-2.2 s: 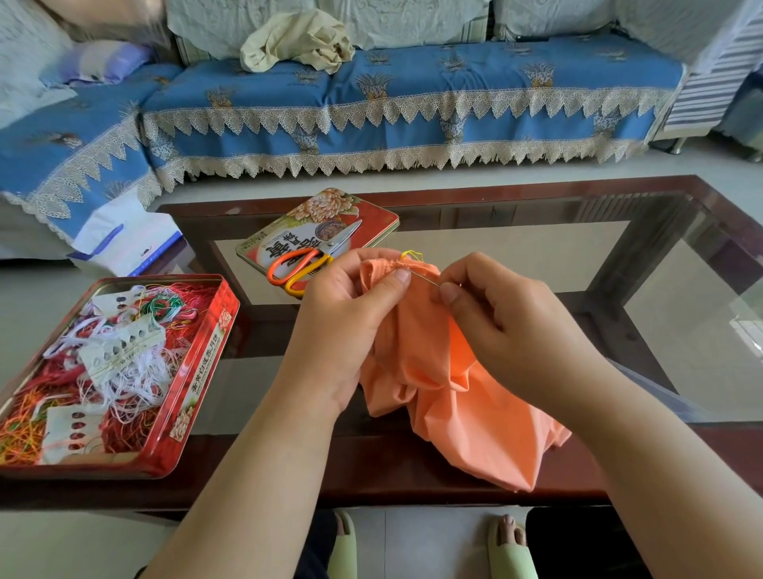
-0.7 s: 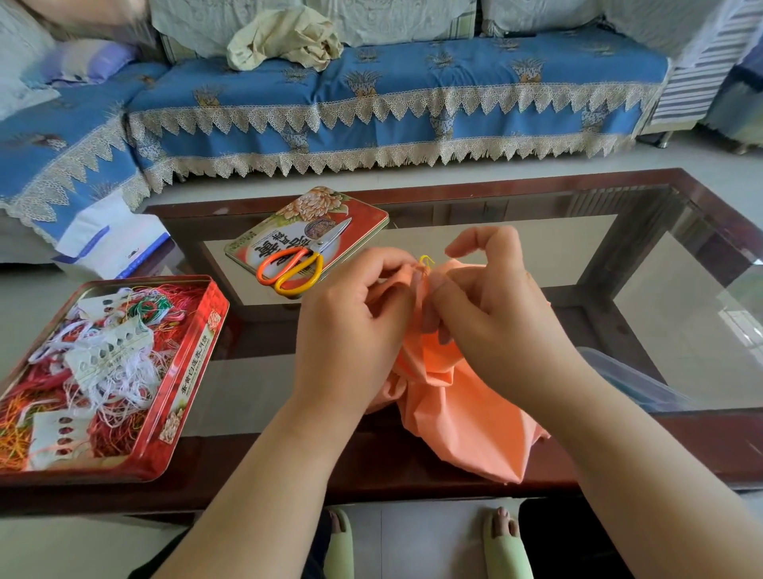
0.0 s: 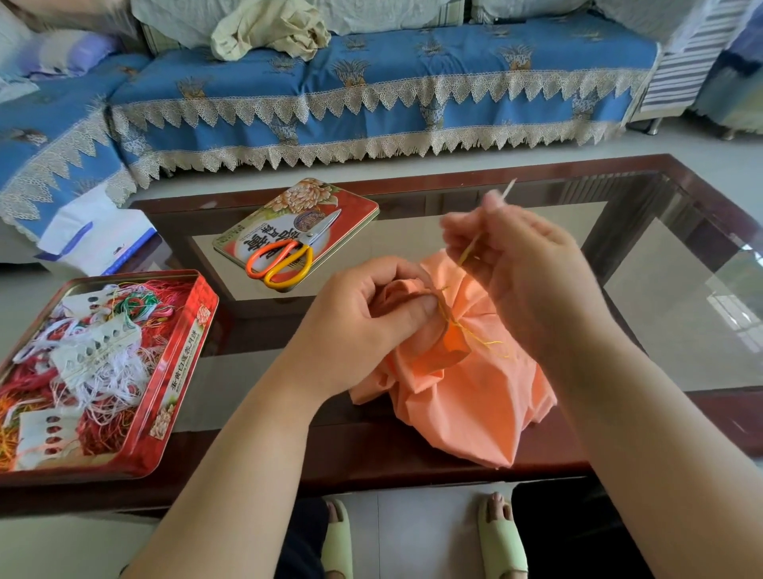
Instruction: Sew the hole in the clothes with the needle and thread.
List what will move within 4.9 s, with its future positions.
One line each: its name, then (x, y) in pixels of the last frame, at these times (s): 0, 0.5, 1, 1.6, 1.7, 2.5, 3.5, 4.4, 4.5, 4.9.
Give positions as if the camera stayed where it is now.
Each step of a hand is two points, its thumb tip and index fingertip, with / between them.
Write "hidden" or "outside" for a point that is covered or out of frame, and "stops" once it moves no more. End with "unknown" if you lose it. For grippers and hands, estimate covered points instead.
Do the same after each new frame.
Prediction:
peach-orange garment: (459, 364) (456, 359) (458, 360) (452, 372) (453, 372) (453, 369) (431, 344) (442, 342) (448, 346) (451, 355)
sewing needle with yellow thread: (498, 201) (553, 216) (608, 199) (443, 267) (455, 262) (491, 233) (637, 259) (707, 259) (715, 237) (575, 187)
left hand: (438, 295)/(441, 289) (426, 311)/(433, 313) (415, 311)/(426, 314) (425, 303)/(444, 300) (419, 302)/(443, 299) (423, 275)/(434, 295) (283, 235)/(310, 239) (299, 225)/(317, 238) (324, 219)/(335, 252) (371, 247)/(383, 271)
right hand: (483, 199)/(461, 231) (540, 202)/(578, 232) (616, 193)/(595, 215) (409, 263)/(447, 300) (409, 258)/(461, 288) (443, 233)/(487, 262) (651, 248)/(599, 239) (730, 257)/(687, 237) (735, 232)/(676, 227) (568, 172)/(538, 198)

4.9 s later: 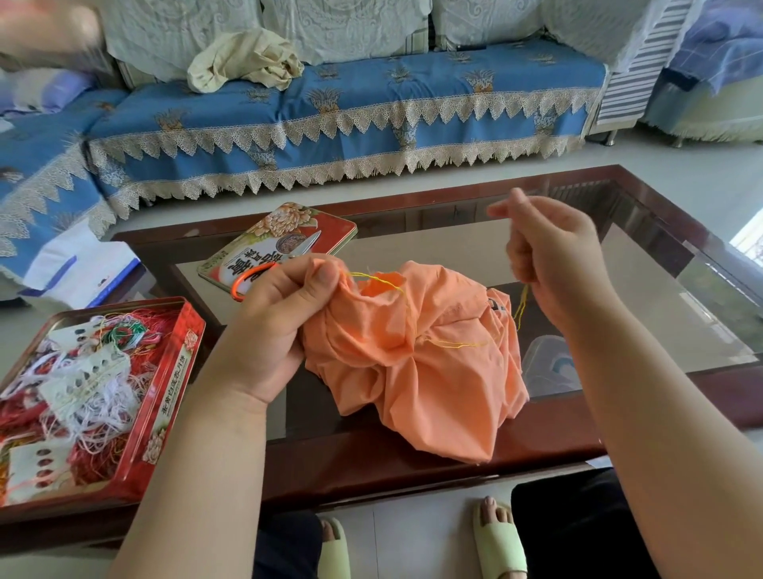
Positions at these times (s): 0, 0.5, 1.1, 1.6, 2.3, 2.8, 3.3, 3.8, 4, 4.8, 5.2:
peach-orange garment: (417, 355) (411, 363) (410, 360) (405, 364) (410, 364) (412, 363) (406, 366) (408, 366) (411, 366) (421, 383) (423, 383)
sewing needle with yellow thread: (520, 203) (442, 251) (443, 245) (434, 261) (442, 253) (442, 249) (384, 279) (380, 276) (382, 277) (395, 282) (394, 277)
left hand: (341, 266)/(354, 286) (353, 263)/(368, 254) (350, 268)/(362, 287) (351, 280)/(366, 283) (359, 277)/(379, 298) (386, 292)/(390, 282) (359, 271)/(366, 264) (360, 268)/(353, 262) (359, 265)/(353, 262) (375, 283)/(388, 275) (380, 287)/(391, 279)
right hand: (513, 190)/(490, 214) (376, 280)/(379, 264) (395, 281)/(402, 282) (388, 293)/(399, 295) (391, 299)/(388, 291) (395, 256)/(404, 253) (394, 288)/(395, 311) (396, 282)/(388, 302) (396, 283)/(391, 302) (398, 265)/(402, 260) (397, 264)/(400, 246)

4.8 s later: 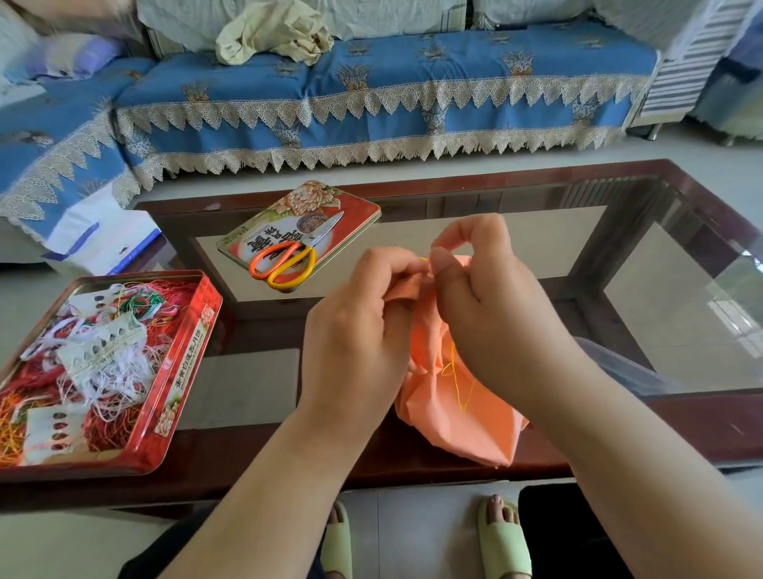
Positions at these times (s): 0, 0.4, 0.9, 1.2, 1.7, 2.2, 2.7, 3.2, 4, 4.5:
peach-orange garment: (451, 382) (451, 381) (463, 369) (465, 362) stops
sewing needle with yellow thread: (428, 269) (427, 264) (446, 241) (514, 222) (585, 189) (513, 214) (521, 211) (610, 177) (702, 170) (563, 266)
left hand: (408, 268)/(422, 260) (411, 273)/(424, 265) (445, 288)/(448, 285) (437, 302)/(439, 300) (428, 316)/(436, 312) (422, 334)/(420, 302) (417, 298)/(420, 283) (426, 318)/(440, 301) (423, 354)/(441, 356) (409, 330)/(416, 333)
right hand: (433, 251)/(438, 246) (432, 249)/(437, 230) (439, 246)/(427, 262) (507, 220)/(512, 233) (569, 181)/(583, 191) (505, 207)/(509, 228) (516, 199)/(517, 219) (603, 170)/(599, 193) (701, 160)/(689, 174) (541, 260)/(537, 268)

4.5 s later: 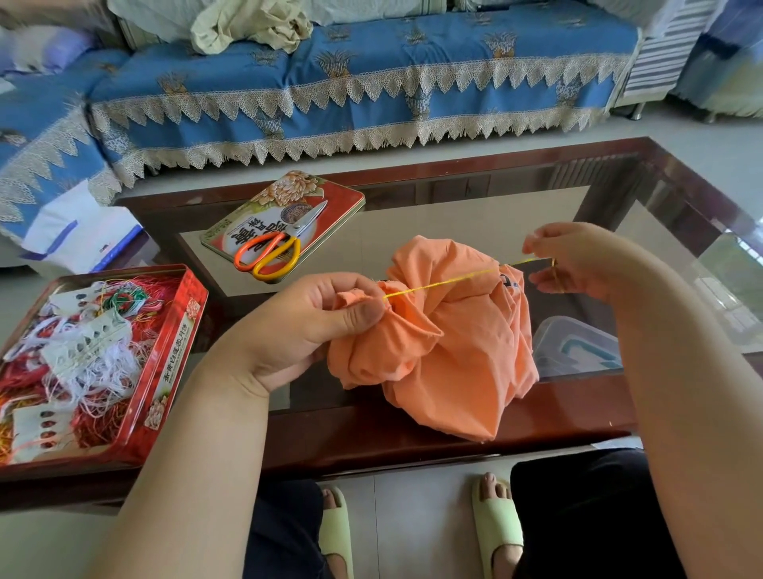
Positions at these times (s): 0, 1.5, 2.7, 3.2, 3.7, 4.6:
peach-orange garment: (439, 338) (414, 349) (418, 356) (435, 346) (446, 339) (448, 339)
sewing needle with yellow thread: (542, 245) (387, 253) (387, 266) (382, 259) (503, 197) (518, 216)
left hand: (386, 309)/(394, 312) (355, 238)/(378, 240) (367, 254)/(381, 247) (395, 269)/(403, 271) (393, 277)/(407, 287) (391, 286)/(399, 286)
right hand: (522, 240)/(518, 249) (396, 258)/(392, 265) (384, 279)/(395, 313) (412, 222)/(411, 255) (499, 179)/(493, 197) (503, 199)/(512, 217)

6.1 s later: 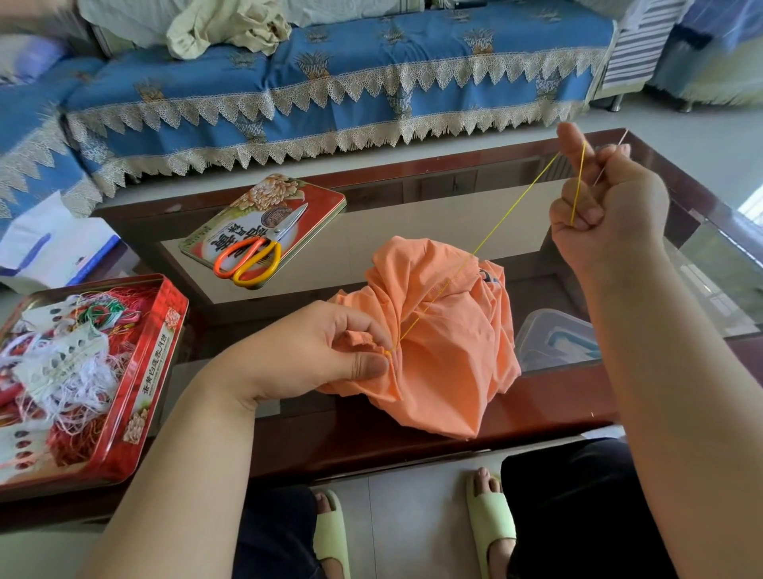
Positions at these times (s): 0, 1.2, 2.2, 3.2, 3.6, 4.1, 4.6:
peach-orange garment: (432, 338) (427, 337) (409, 356) (403, 350) (406, 353) (408, 359) (424, 353)
sewing needle with yellow thread: (612, 155) (576, 166) (384, 258) (368, 271) (368, 265) (356, 249) (388, 252)
left hand: (397, 363)/(405, 354) (404, 377)/(395, 384) (362, 274)/(369, 267) (352, 268)/(362, 258) (374, 262)/(354, 249) (359, 261)/(364, 255) (390, 283)/(399, 275)
right hand: (594, 156)/(598, 166) (577, 161)/(564, 178) (390, 247)/(379, 255) (374, 265)/(365, 263) (372, 249)/(383, 257) (374, 267)/(373, 245) (379, 251)/(378, 282)

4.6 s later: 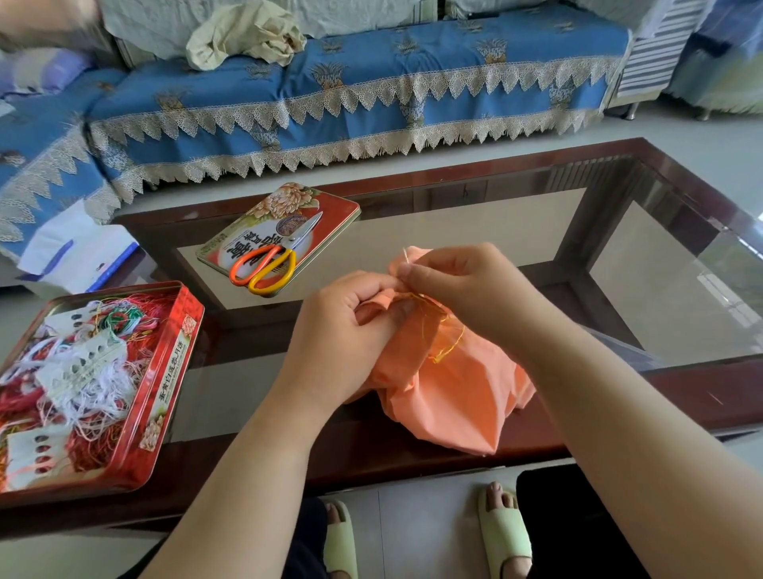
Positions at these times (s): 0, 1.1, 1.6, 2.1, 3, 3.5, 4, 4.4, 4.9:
peach-orange garment: (444, 368) (451, 352) (451, 353) (448, 352) (430, 351) (418, 362) stops
sewing needle with yellow thread: (408, 265) (564, 173) (539, 183) (493, 198) (521, 212) (382, 271) (376, 273) stops
left hand: (409, 296)/(418, 288) (421, 333)/(428, 325) (413, 344)/(422, 344) (414, 341)/(428, 339) (372, 292)/(383, 283) (374, 264)/(366, 256) (362, 264)/(361, 257) stops
right hand: (398, 264)/(397, 295) (556, 161)/(554, 181) (541, 181)/(526, 212) (495, 206)/(490, 226) (520, 206)/(498, 229) (395, 274)/(383, 299) (389, 279)/(376, 300) stops

